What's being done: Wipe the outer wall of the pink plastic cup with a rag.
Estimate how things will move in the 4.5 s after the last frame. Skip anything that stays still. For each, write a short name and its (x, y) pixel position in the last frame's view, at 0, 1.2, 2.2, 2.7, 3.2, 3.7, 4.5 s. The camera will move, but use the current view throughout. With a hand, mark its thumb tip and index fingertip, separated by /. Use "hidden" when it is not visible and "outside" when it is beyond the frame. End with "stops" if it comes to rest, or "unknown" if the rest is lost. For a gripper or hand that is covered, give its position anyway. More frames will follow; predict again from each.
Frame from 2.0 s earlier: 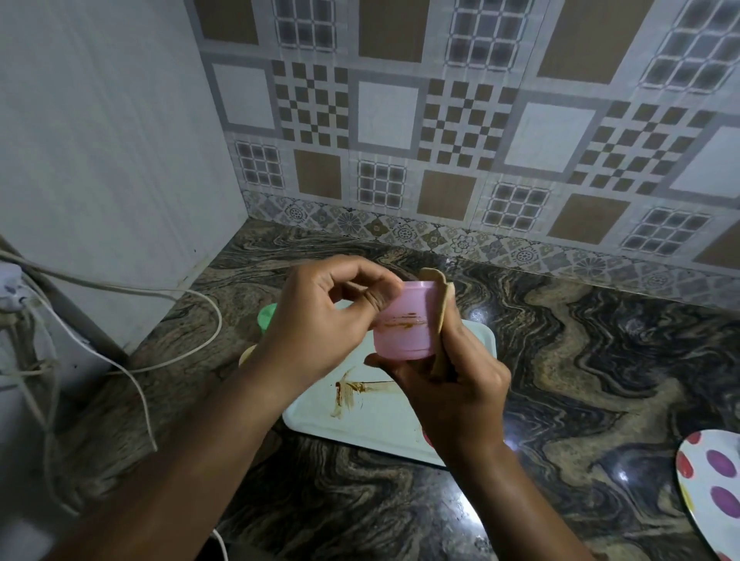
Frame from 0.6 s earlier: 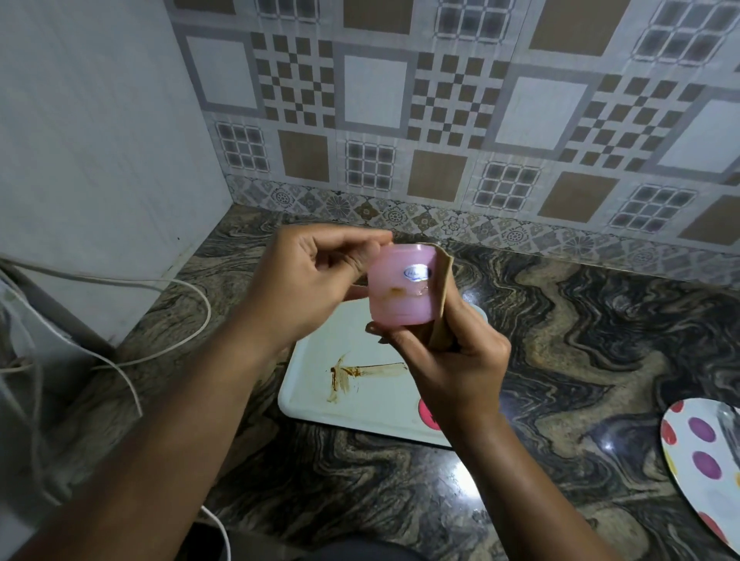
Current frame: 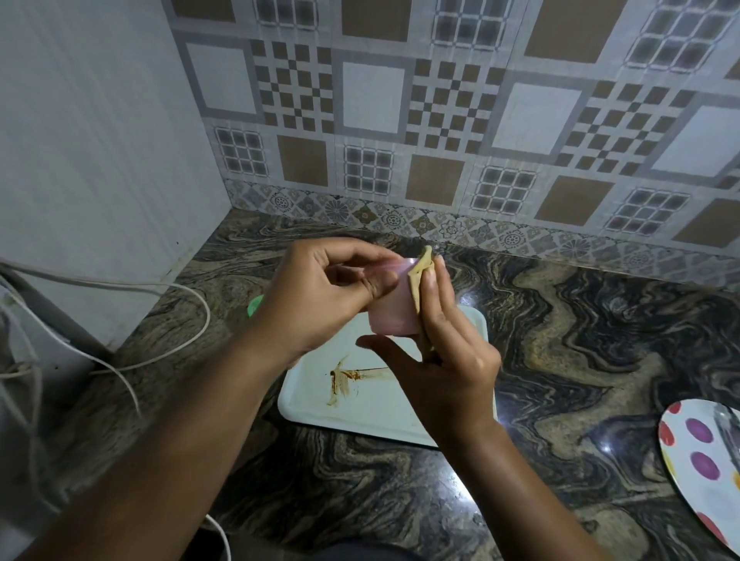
pink plastic cup: (394, 301) (401, 281) (405, 288) (404, 286) (399, 278) (402, 287) (397, 288)
tan rag: (420, 283) (434, 289) (449, 292) (445, 293) (440, 294) (442, 289) (437, 296)
left hand: (394, 276)/(399, 257) (388, 264)/(395, 245) (392, 259)/(397, 231) (374, 261)/(388, 240) (378, 260)/(388, 242) (386, 259)/(388, 252) (373, 257)/(380, 245)
right hand: (368, 328)/(431, 272) (381, 310)/(440, 266) (377, 328)/(424, 275) unknown

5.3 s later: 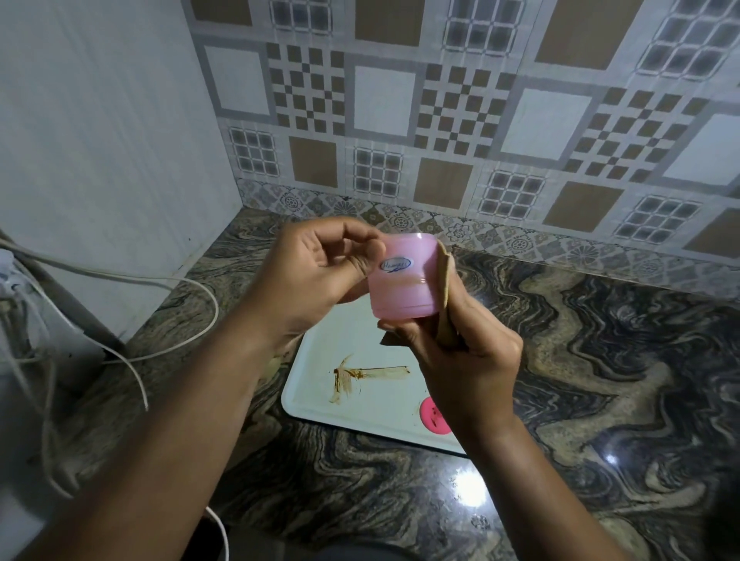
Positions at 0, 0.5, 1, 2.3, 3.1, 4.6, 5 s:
tan rag: (444, 291) (436, 289) (442, 286) (439, 278) (433, 277) (444, 273) (445, 277)
left hand: (381, 251)/(388, 243) (395, 252)/(404, 232) (405, 249)/(412, 224) (406, 246)/(412, 228) (385, 245)/(393, 221) (407, 247)/(409, 225) (399, 239)/(403, 214)
right hand: (392, 308)/(444, 260) (383, 315)/(440, 263) (388, 308)/(450, 259) (379, 306)/(446, 255) (375, 304)/(438, 252) (381, 307)/(454, 251) (387, 300)/(458, 248)

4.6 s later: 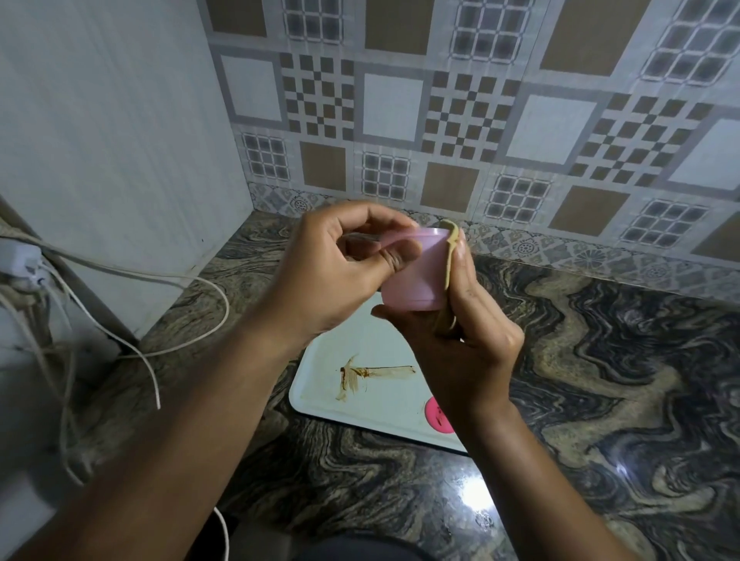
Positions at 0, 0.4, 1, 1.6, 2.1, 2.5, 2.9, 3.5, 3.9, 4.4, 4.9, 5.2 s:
pink plastic cup: (414, 271) (414, 259) (419, 252) (415, 250) (372, 243) (369, 242) (374, 253) (371, 256) (364, 280) (353, 294) (355, 304) (358, 304)
tan rag: (449, 268) (449, 272) (459, 270) (456, 264) (386, 285) (425, 294) (400, 252) (419, 296) (394, 305) (386, 290) (380, 296) (387, 292)
left hand: (413, 242)/(415, 221) (405, 234)/(409, 211) (398, 222)/(403, 209) (388, 225)/(395, 212) (343, 217)/(355, 210) (341, 222)/(351, 213) (378, 227)/(385, 219) (349, 238)/(356, 230) (359, 279)/(361, 274) (351, 309)/(355, 311) (356, 317)/(358, 311) (355, 307)/(353, 295)
right hand: (387, 301)/(458, 248) (393, 294)/(462, 244) (404, 279)/(466, 234) (404, 282)/(462, 228) (394, 322)/(394, 285) (436, 315)/(442, 282) (391, 288)/(390, 255) (434, 263)/(427, 243) (405, 277)/(399, 262) (384, 296)/(386, 294) (377, 303)/(375, 300) (387, 302)/(385, 296)

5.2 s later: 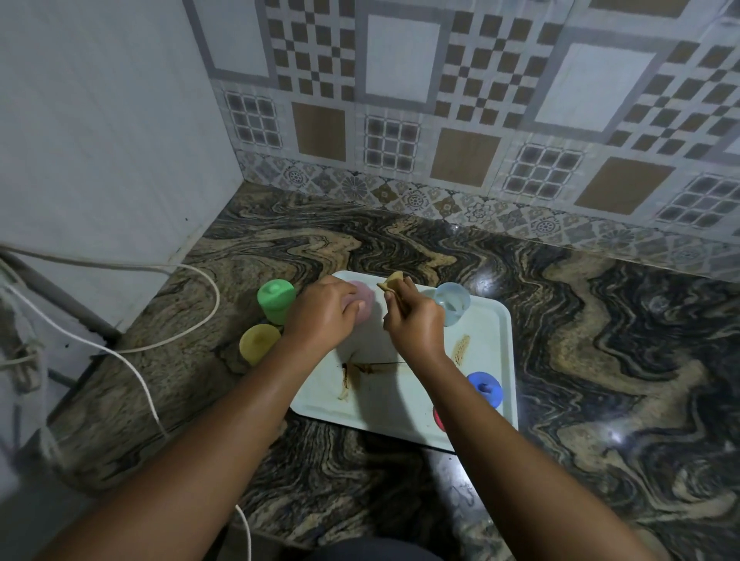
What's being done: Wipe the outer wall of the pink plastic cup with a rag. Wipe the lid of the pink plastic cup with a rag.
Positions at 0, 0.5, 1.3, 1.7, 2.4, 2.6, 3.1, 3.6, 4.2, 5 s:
pink plastic cup: (361, 300) (355, 305) (355, 300) (328, 257) (315, 253) (313, 258) stops
tan rag: (393, 285) (450, 308) (393, 300) (361, 251) (351, 238) (361, 245) (466, 355) (497, 407) (492, 392) (414, 349)
pink cup lid: (438, 419) (438, 419) (438, 419) (438, 419) (438, 419) (438, 419) (438, 419) (461, 418) (461, 386) (386, 351)
left hand: (357, 302)/(356, 287) (420, 326)/(418, 309) (344, 311)/(356, 301) (320, 263)/(324, 255) (316, 258)/(317, 250) (323, 251)/(324, 248) (439, 383)/(441, 359) (458, 411)/(460, 402) (455, 388)/(448, 368) (373, 360)/(389, 344)
right hand: (393, 296)/(391, 288) (452, 314)/(451, 299) (392, 301)/(385, 299) (360, 255)/(357, 258) (349, 243)/(349, 242) (361, 251)/(359, 252) (468, 361)/(460, 359) (498, 417)/(499, 410) (490, 384)/(488, 362) (440, 370)/(427, 353)

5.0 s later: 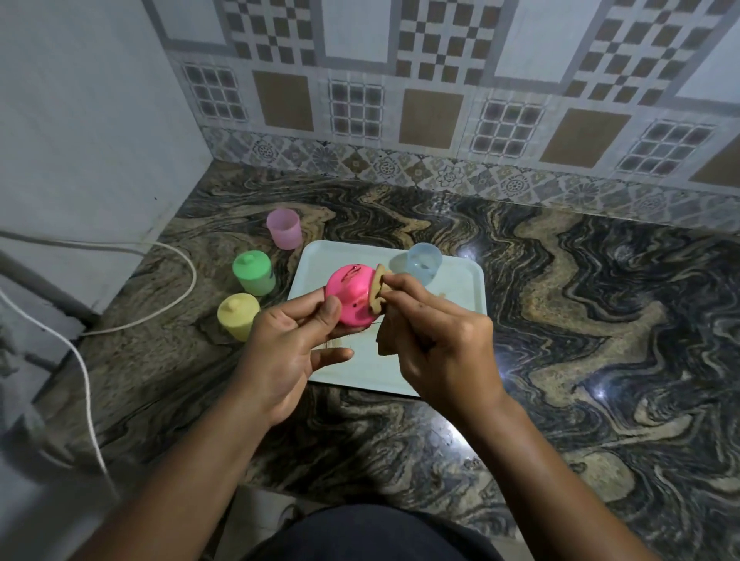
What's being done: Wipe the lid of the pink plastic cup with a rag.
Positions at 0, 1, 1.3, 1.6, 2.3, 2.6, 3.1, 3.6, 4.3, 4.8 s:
tan rag: (378, 290) (370, 294) (363, 294) (362, 286) (368, 285) (372, 274) (376, 269) (377, 263) (380, 275) (391, 268)
left hand: (337, 301)/(355, 289) (328, 308)/(331, 267) (340, 323)/(327, 269) (319, 301)/(343, 286) (334, 307)/(329, 269) (352, 315)/(326, 264) (339, 307)/(332, 265) (347, 308)/(338, 261) (335, 303)/(337, 268) (347, 310)/(344, 268)
right hand: (404, 309)/(390, 292) (388, 302)/(376, 292) (380, 307)/(368, 291) (380, 300)/(365, 288) (384, 298)/(371, 290) (387, 288)/(373, 274) (389, 280)/(377, 268) (394, 279)/(382, 270) (392, 285)/(384, 294) (400, 282)/(390, 286)

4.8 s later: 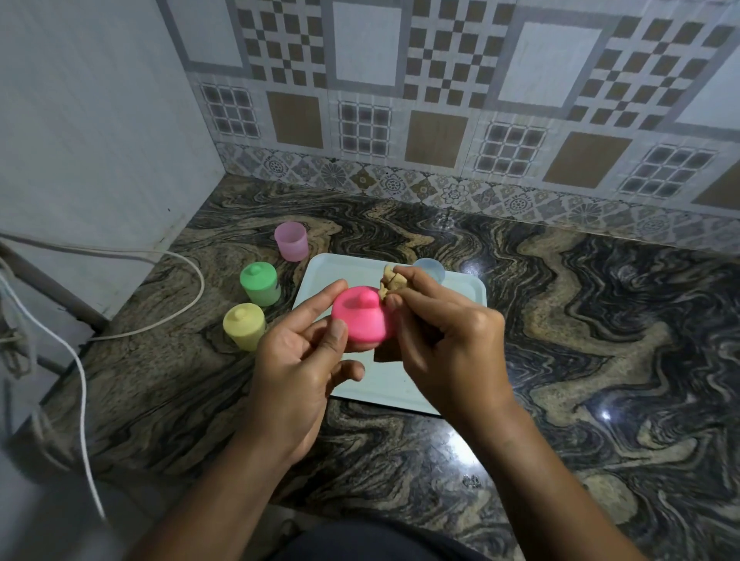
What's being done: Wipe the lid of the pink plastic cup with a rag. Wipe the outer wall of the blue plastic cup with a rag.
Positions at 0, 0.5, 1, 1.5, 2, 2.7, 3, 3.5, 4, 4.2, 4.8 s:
tan rag: (392, 283) (380, 286) (370, 266) (364, 264) (380, 259) (353, 282) (357, 269) (317, 228) (322, 212) (327, 211) (330, 212)
pink cup lid: (362, 315) (349, 299) (345, 296) (341, 299) (351, 304) (336, 321) (284, 287) (280, 224) (294, 228) stops
left hand: (349, 323)/(347, 282) (333, 304)/(334, 271) (327, 301)/(334, 269) (325, 299)/(328, 270) (326, 308)/(335, 273) (324, 315)/(324, 296) (277, 278)/(277, 267) (275, 217)/(276, 211) (288, 224)/(291, 219) (285, 224)/(289, 219) (287, 230)/(289, 217)
right hand: (400, 297)/(390, 300) (389, 301)/(377, 300) (380, 281)/(366, 278) (375, 280)/(364, 278) (385, 274)/(374, 262) (358, 294)/(348, 278) (356, 292)/(360, 246) (332, 246)/(321, 226) (331, 225)/(326, 226) (332, 226)/(327, 224) (330, 224)/(330, 212)

